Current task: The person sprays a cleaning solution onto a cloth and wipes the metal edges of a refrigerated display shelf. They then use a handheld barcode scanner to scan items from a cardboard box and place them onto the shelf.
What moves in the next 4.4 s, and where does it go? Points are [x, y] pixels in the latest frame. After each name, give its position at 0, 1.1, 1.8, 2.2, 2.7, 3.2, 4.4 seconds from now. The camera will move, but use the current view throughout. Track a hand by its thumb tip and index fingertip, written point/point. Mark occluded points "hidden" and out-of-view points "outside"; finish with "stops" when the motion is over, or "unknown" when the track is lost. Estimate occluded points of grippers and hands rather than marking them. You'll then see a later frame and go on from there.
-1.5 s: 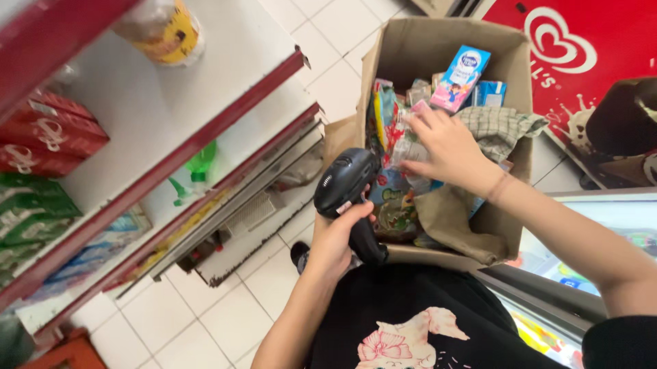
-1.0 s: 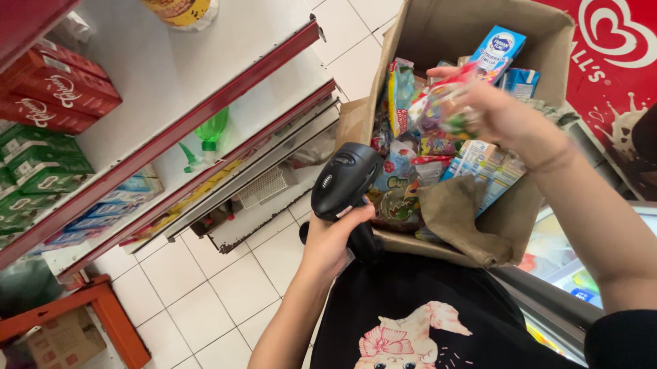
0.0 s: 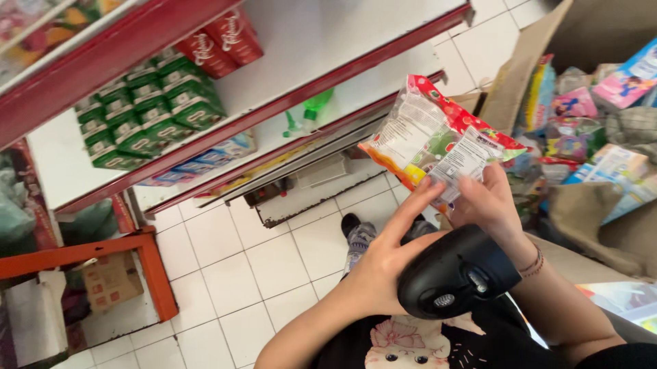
black handheld barcode scanner: [457, 273] [208, 265] outside outside outside [277, 118] [452, 180]
red and clear mini jelly bag: [439, 141] [204, 136] outside outside outside outside outside
left hand: [453, 295]/[455, 238] [228, 280]/[180, 219] outside outside outside [291, 169]/[289, 132] [455, 217]/[458, 196]
right hand: [455, 175]/[449, 152] [217, 261]/[202, 182] outside outside outside [400, 91]/[404, 49] [525, 210]/[522, 204]

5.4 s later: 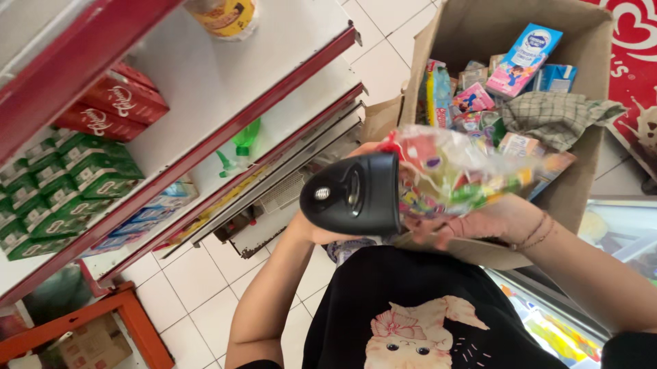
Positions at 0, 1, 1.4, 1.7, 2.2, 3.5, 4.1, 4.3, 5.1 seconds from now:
black handheld barcode scanner: [352, 195] [312, 248] [247, 281] [218, 350] [68, 363] outside outside outside [383, 145]
red and clear mini jelly bag: [457, 172] [339, 132] [277, 146] [204, 179] [161, 205] outside outside outside outside
left hand: [375, 237]/[384, 147] [319, 280]/[304, 248] [254, 314]/[233, 260] [215, 361]/[188, 304] [45, 325]/[17, 260] outside outside [49, 183]/[4, 131] [398, 174]/[400, 164]
right hand: [452, 162]/[411, 186] [351, 163]/[348, 130] [298, 195]/[305, 156] [217, 264]/[212, 200] [172, 238]/[131, 166] outside outside outside [419, 131]/[435, 113]

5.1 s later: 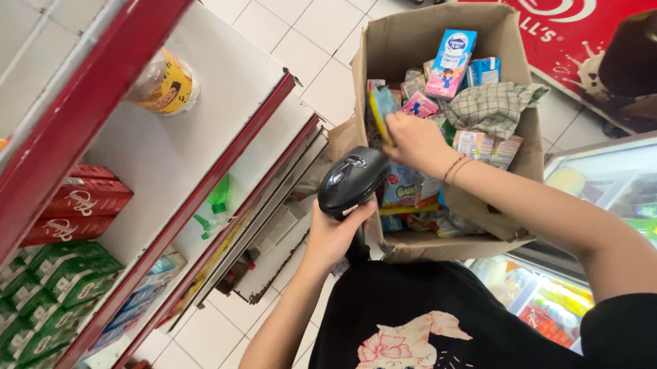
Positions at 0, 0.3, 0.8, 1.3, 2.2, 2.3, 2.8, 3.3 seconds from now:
black handheld barcode scanner: [352, 181] [346, 171] [368, 152] [471, 216] [393, 218] [383, 228] [223, 269] outside
blue and yellow mini pudding bag: [383, 111] [401, 102] [432, 125] [425, 126] [413, 119] [390, 135] [197, 189] outside
left hand: [374, 205]/[373, 195] [368, 196]/[364, 181] [401, 181]/[386, 152] [465, 239]/[461, 172] [410, 245]/[391, 211] [394, 254]/[370, 196] [257, 300]/[224, 239] [20, 317]/outside
right hand: [386, 149]/[395, 128] [422, 98]/[415, 89] [468, 115]/[458, 100] [476, 140]/[439, 123] [429, 142]/[428, 117] [407, 158]/[404, 134] [272, 187]/[245, 106] [29, 46]/outside

